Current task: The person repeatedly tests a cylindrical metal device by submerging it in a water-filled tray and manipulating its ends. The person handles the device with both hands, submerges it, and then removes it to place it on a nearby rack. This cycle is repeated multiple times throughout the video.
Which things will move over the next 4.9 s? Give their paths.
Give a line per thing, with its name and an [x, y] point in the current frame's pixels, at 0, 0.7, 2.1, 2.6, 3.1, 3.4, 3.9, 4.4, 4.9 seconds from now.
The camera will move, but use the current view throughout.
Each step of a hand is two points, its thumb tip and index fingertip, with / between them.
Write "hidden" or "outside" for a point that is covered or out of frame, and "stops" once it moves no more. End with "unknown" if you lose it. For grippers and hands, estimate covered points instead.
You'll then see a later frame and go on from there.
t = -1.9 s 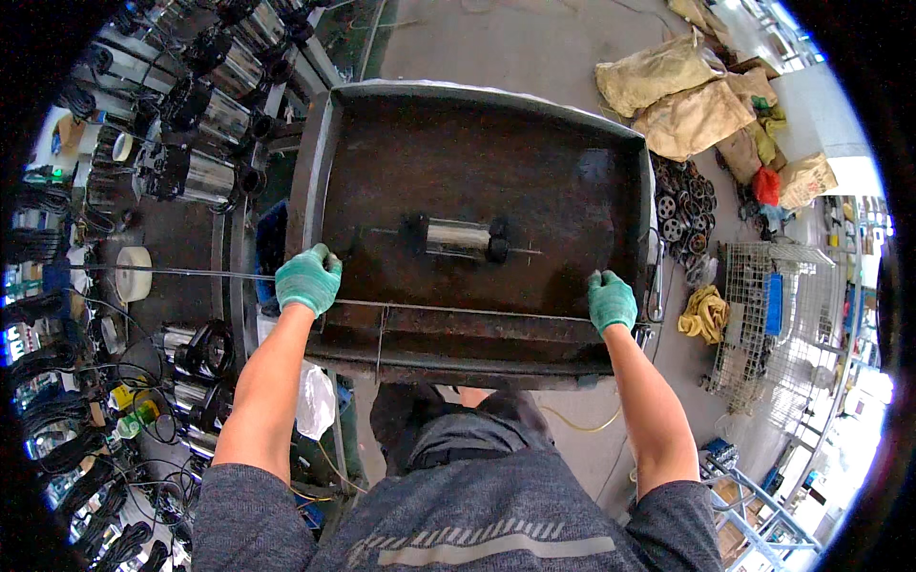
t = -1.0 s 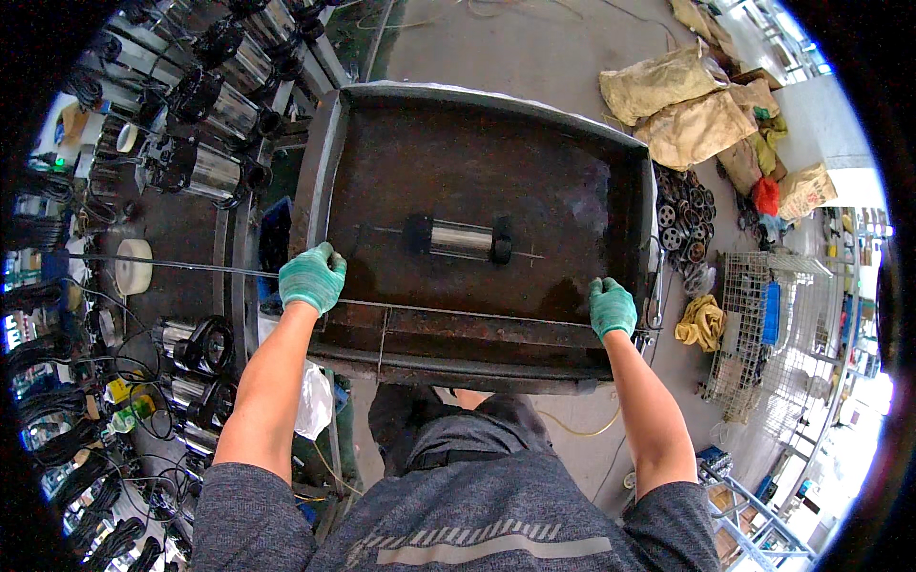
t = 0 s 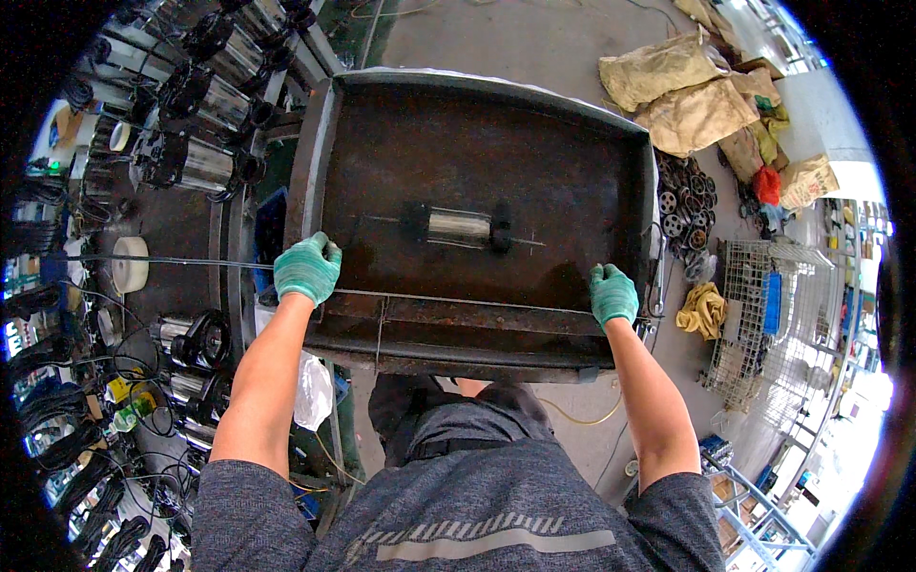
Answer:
steel cylindrical pump with black ends: [458, 226] [458, 226] [458, 226] [458, 226] [458, 226] [458, 226] [458, 226] [458, 226] [484, 240]
left hand: [332, 244]/[323, 248] [331, 244]/[322, 250] [332, 244]/[323, 248] [331, 244]/[322, 247] [330, 244]/[322, 249] [330, 244]/[322, 249] [329, 244]/[323, 244] [333, 243]/[331, 229] [496, 232]/[489, 227]

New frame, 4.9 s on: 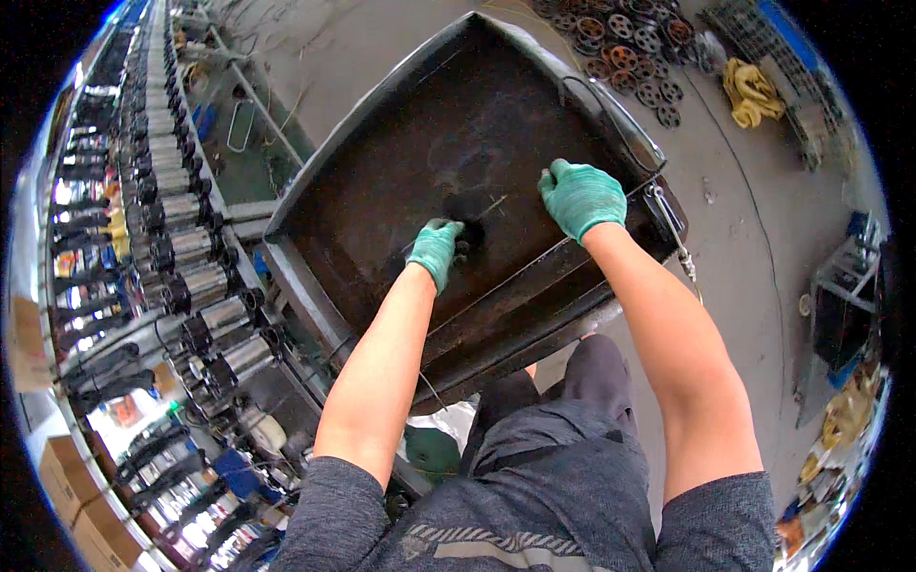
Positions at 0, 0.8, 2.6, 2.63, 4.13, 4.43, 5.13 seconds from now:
steel cylindrical pump with black ends: [455, 240] [448, 256] [437, 381] [440, 379] [466, 364] [470, 349] [473, 345]
left hand: [459, 224]/[456, 223] [425, 263]/[418, 266] [509, 386]/[472, 386] [517, 383]/[480, 382] [408, 401]/[395, 383] [401, 374]/[403, 366] [395, 372]/[411, 371]
right hand: [548, 173]/[560, 180] [544, 175]/[554, 180] [534, 328]/[525, 320] [537, 326]/[528, 320] [486, 339]/[484, 328] [479, 332]/[482, 319] [479, 327]/[483, 315]

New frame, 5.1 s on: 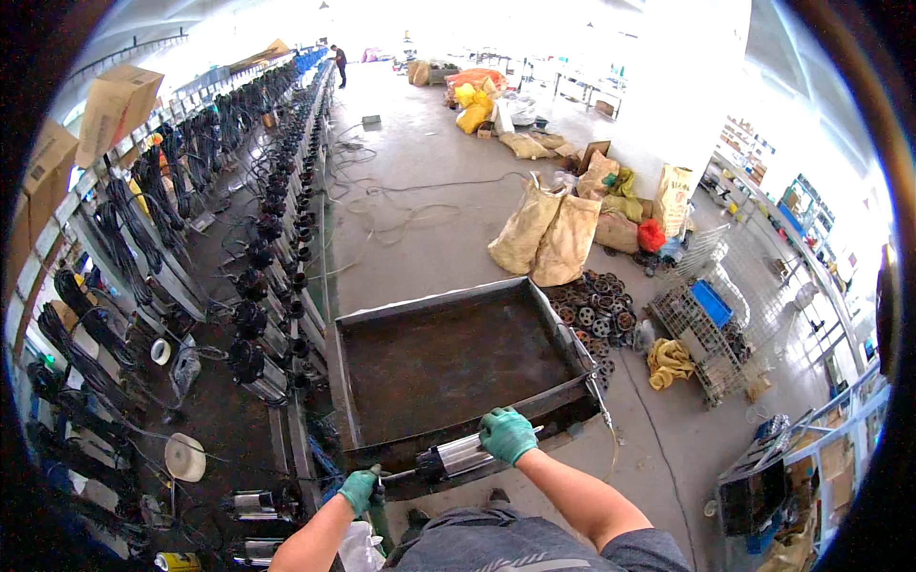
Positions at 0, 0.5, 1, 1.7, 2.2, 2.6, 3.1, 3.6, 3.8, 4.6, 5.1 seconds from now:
left hand: [377, 468]/[386, 477] [377, 469]/[380, 474] [378, 473]/[381, 473] [376, 476]/[380, 479] [335, 460]/[323, 465] [367, 484]/[358, 488] [439, 488]/[423, 450] stops
right hand: [484, 430]/[487, 425] [482, 429]/[486, 425] [486, 433]/[491, 428] [491, 428]/[491, 420] [489, 430]/[491, 422] [482, 429]/[485, 424] [528, 436]/[526, 430] [522, 438]/[528, 437] [520, 429]/[522, 438] [528, 421]/[515, 429] [520, 442]/[511, 436]

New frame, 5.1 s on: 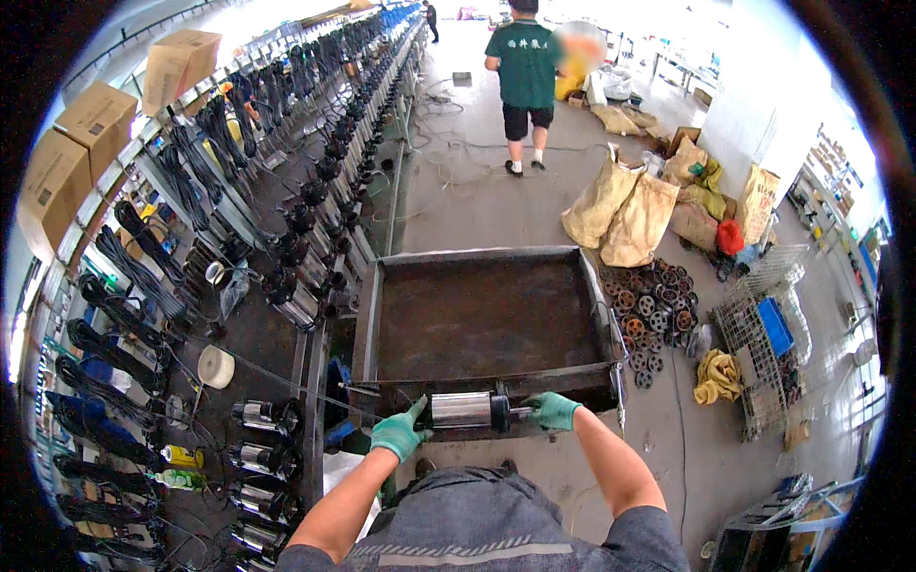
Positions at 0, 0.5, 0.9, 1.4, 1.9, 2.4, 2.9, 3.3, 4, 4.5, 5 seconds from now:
steel cylindrical pump with black ends: [462, 410] [459, 409] [460, 409] [527, 390] [521, 393] [521, 395] [437, 406] [507, 400] [452, 402] [299, 373] [276, 374]
left hand: [432, 435]/[425, 397] [413, 411]/[407, 391] [375, 385]/[380, 381] [380, 398]/[396, 394] [414, 404]/[425, 398] [417, 394]/[425, 403] [314, 381]/[320, 398] [348, 364]/[364, 381] [292, 365]/[309, 384] [211, 344]/[221, 350] [224, 357]/[227, 359]
right hand: [527, 416]/[521, 408] [528, 411]/[522, 406] [570, 397]/[566, 391] [617, 392]/[621, 391] [561, 394]/[567, 388] [554, 382]/[560, 376] [478, 395]/[484, 388] [549, 399]/[552, 393] [533, 400]/[529, 377] [349, 348]/[355, 346] [301, 350]/[308, 349]

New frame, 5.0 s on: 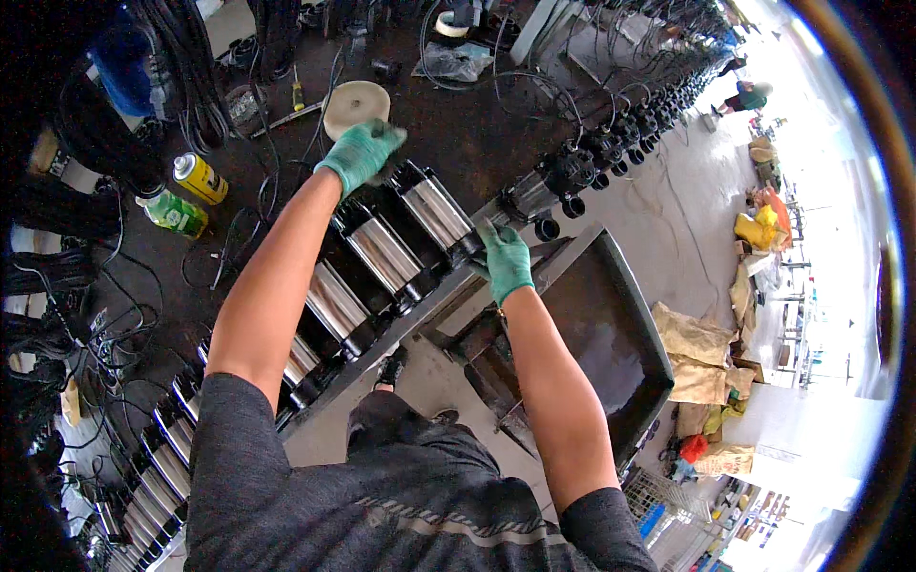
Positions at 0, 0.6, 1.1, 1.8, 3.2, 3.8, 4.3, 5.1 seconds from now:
rusty metal water tray cart: [572, 346] [572, 346] [572, 346] [572, 346] [563, 359] [585, 330] [606, 298] [628, 276]
left hand: [406, 134]/[398, 133] [582, 474]/[575, 431] [603, 554]/[609, 527] [588, 560]/[590, 540] [547, 326]/[525, 325] [580, 282]/[558, 276] [616, 253]/[596, 248] [639, 232]/[622, 228]
right hand: [487, 223]/[488, 224] [575, 416]/[567, 413] [528, 496]/[520, 493] [523, 495]/[513, 492] [612, 430]/[605, 438] [640, 392]/[631, 403] [667, 358]/[659, 364] [682, 335]/[675, 342]

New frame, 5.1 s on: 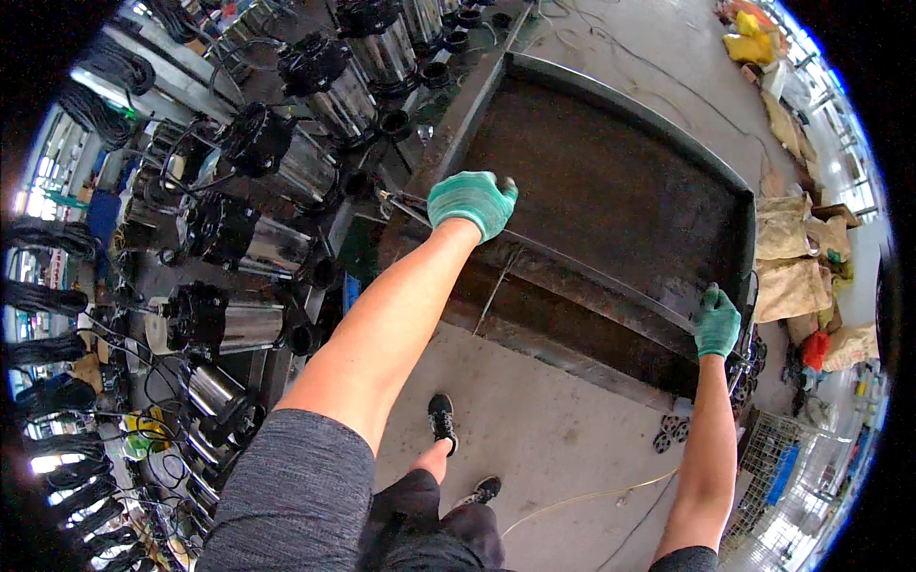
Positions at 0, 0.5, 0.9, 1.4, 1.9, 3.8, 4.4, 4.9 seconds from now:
rusty metal water tray cart: [587, 229] [589, 216] [622, 209] [604, 212] [588, 239] [589, 224] stops
steel cylindrical pump with black ends: [232, 323] [232, 323] [232, 323] [232, 323] [232, 323] [574, 306] [572, 316] [566, 320]
coiled black power cable: hidden hidden hidden hidden hidden [43, 215] [49, 290] [199, 280]
left hand: [508, 181]/[488, 193] [509, 196]/[490, 209] [501, 196]/[480, 210] [521, 190]/[499, 193] [173, 332]/[179, 328] [111, 205]/[94, 219] [120, 364]/[109, 333] [403, 295]/[404, 276]
right hand: [712, 283]/[708, 294] [710, 293]/[707, 303] [701, 295]/[699, 314] [698, 293]/[700, 300] [676, 351]/[666, 352] [641, 305]/[630, 284] [648, 312]/[635, 295] [646, 322]/[635, 301]

